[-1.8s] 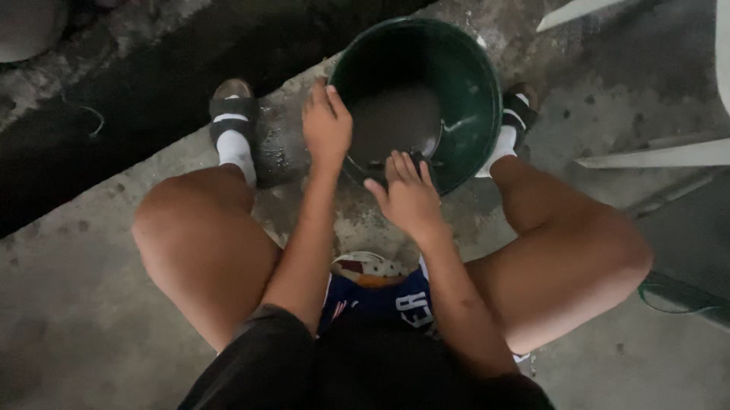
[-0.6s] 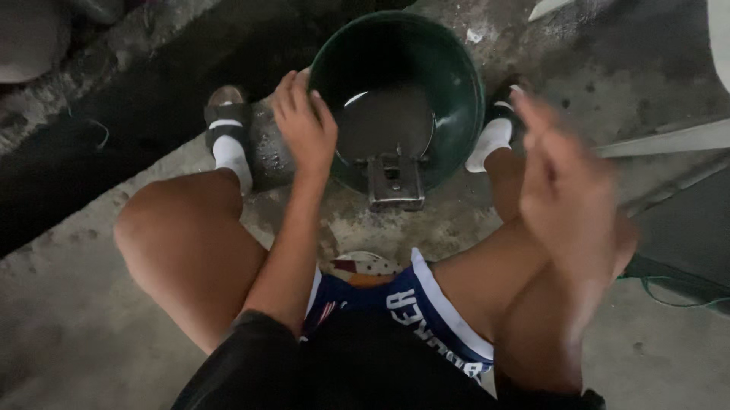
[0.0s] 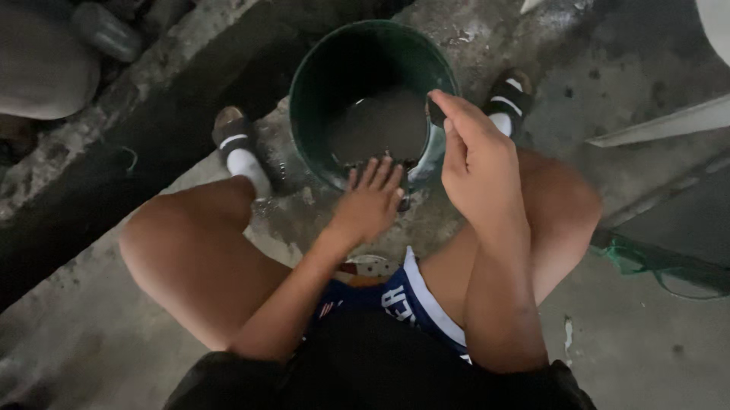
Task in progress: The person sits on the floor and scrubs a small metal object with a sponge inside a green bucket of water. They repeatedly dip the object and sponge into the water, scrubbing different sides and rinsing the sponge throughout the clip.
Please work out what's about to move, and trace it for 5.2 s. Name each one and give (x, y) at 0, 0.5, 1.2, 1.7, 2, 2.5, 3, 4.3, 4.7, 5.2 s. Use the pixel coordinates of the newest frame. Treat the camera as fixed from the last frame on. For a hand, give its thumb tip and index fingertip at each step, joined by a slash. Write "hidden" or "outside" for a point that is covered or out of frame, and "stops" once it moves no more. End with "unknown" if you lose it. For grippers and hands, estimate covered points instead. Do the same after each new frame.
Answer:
dark metal bracket: (388, 182) (383, 182) (383, 182) (383, 182) (386, 197) (404, 192) (404, 192) (404, 192) (404, 192) (412, 196)
left hand: (395, 194)/(393, 167) (386, 235)/(389, 204) (319, 31)/outside (326, 43)/(297, 13) (354, 75)/(337, 35) (344, 80)/(320, 21) (269, 49)/(240, 3) (284, 58)/(245, 6) (270, 76)/(239, 30) (302, 81)/(283, 41)
right hand: (449, 119)/(439, 93) (452, 126)/(442, 102) (370, 106)/(377, 102) (356, 114)/(360, 126) (406, 190)/(377, 176) (410, 110)/(412, 96) (368, 111)/(371, 84) (368, 95)/(374, 93) (341, 112)/(344, 110) (447, 179)/(460, 174)

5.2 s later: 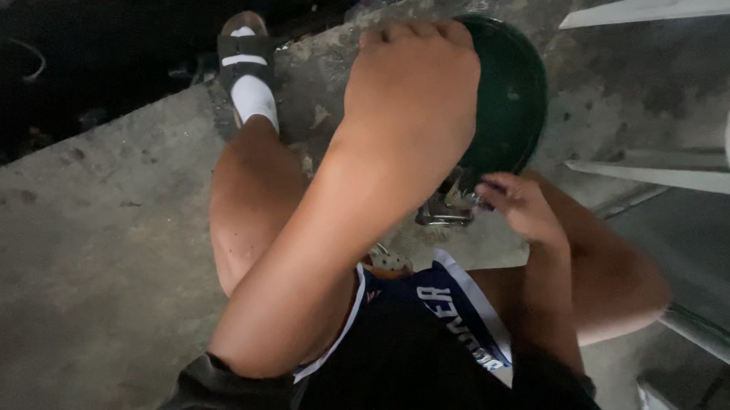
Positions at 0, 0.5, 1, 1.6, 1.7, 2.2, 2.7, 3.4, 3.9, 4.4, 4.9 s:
dark metal bracket: (447, 203) (441, 196) (435, 194) (433, 188) (430, 195) (436, 194) (434, 194) (434, 196) (437, 192) (442, 190) (436, 195)
left hand: (437, 86)/(433, 28) (440, 72)/(434, 19) (452, 58)/(432, 36) (451, 58)/(427, 22) (452, 61)/(427, 28) (446, 75)/(416, 46) (431, 69)/(403, 40) (438, 70)/(412, 44) (430, 66)/(402, 40) (425, 64)/(396, 38) (434, 71)/(405, 47)
right hand: (481, 191)/(487, 185) (443, 215)/(460, 189) (438, 203)/(456, 179) (430, 196)/(451, 173) (431, 197)/(450, 181) (418, 211)/(450, 182) (420, 203)/(449, 178) (421, 210)/(450, 180) (428, 210)/(453, 183) (420, 212)/(451, 182) (419, 202)/(447, 178)

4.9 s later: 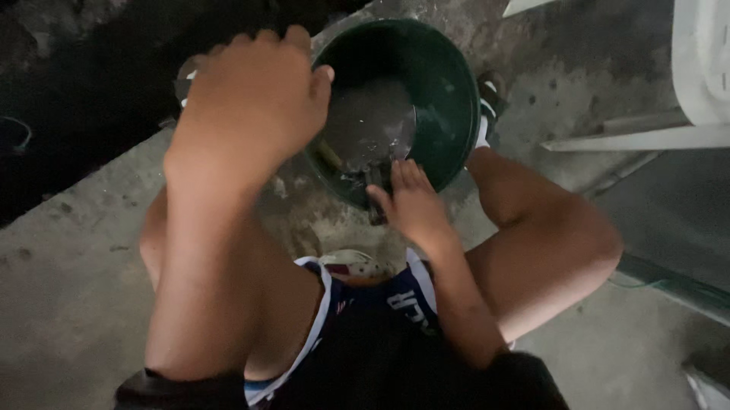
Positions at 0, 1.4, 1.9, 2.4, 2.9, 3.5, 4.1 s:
dark metal bracket: (383, 191) (390, 186) (403, 186) (381, 185) (371, 186) (428, 173) (415, 142)
yellow and black sponge: (328, 156) (328, 156) (328, 156) (466, 189) (414, 208) (470, 183) (450, 78)
left hand: (322, 70)/(294, 54) (321, 62)/(292, 48) (323, 65)/(295, 49) (384, 141)/(364, 135) (398, 159)/(390, 155) (451, 132)/(420, 88) (399, 119)/(360, 114)
right hand: (373, 202)/(402, 175) (353, 229)/(384, 184) (357, 217)/(368, 178) (466, 184)/(468, 178) (412, 197)/(404, 196) (474, 181)/(464, 168) (462, 83)/(438, 79)

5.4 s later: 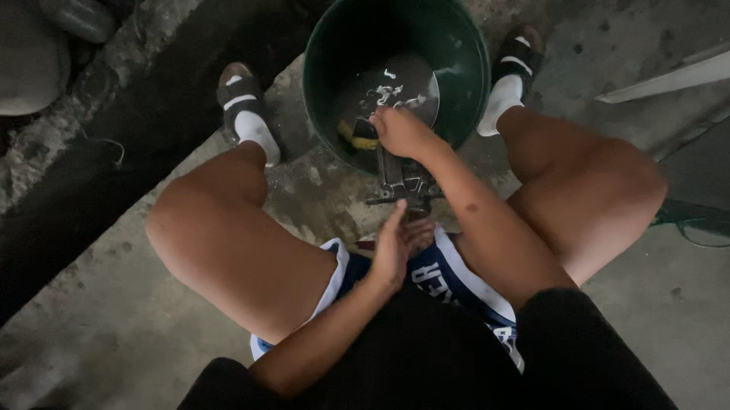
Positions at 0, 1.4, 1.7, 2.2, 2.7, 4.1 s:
left hand: (399, 202)/(426, 217) (392, 184)/(430, 200) (404, 182)/(431, 209) (382, 188)/(427, 203) (387, 185)/(421, 187) (384, 188)/(419, 190)
right hand: (371, 119)/(379, 124) (439, 189)/(430, 160) (436, 181)/(424, 154) (435, 177)/(421, 148) (406, 236)/(407, 186) (424, 215)/(413, 188)

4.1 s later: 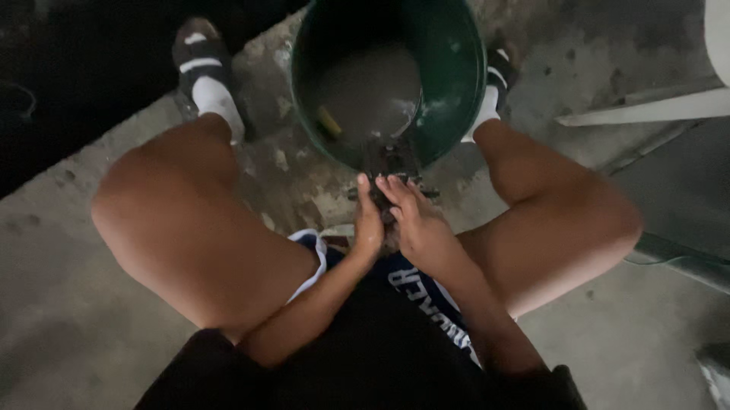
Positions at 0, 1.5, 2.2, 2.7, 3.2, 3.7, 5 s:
dark metal bracket: (390, 171) (377, 172) (373, 173) (375, 170) (370, 164) (363, 151) (366, 158)
left hand: (358, 181)/(391, 186) (336, 176)/(364, 173) (335, 180)/(371, 196) (335, 182)/(365, 186) (328, 164)/(363, 170) (327, 144)/(362, 148) (324, 161)/(363, 174)
right hand: (402, 215)/(394, 186) (378, 214)/(377, 179) (381, 218)/(380, 181) (379, 215)/(373, 184) (378, 204)/(367, 174) (363, 198)/(365, 166) (368, 213)/(363, 170)

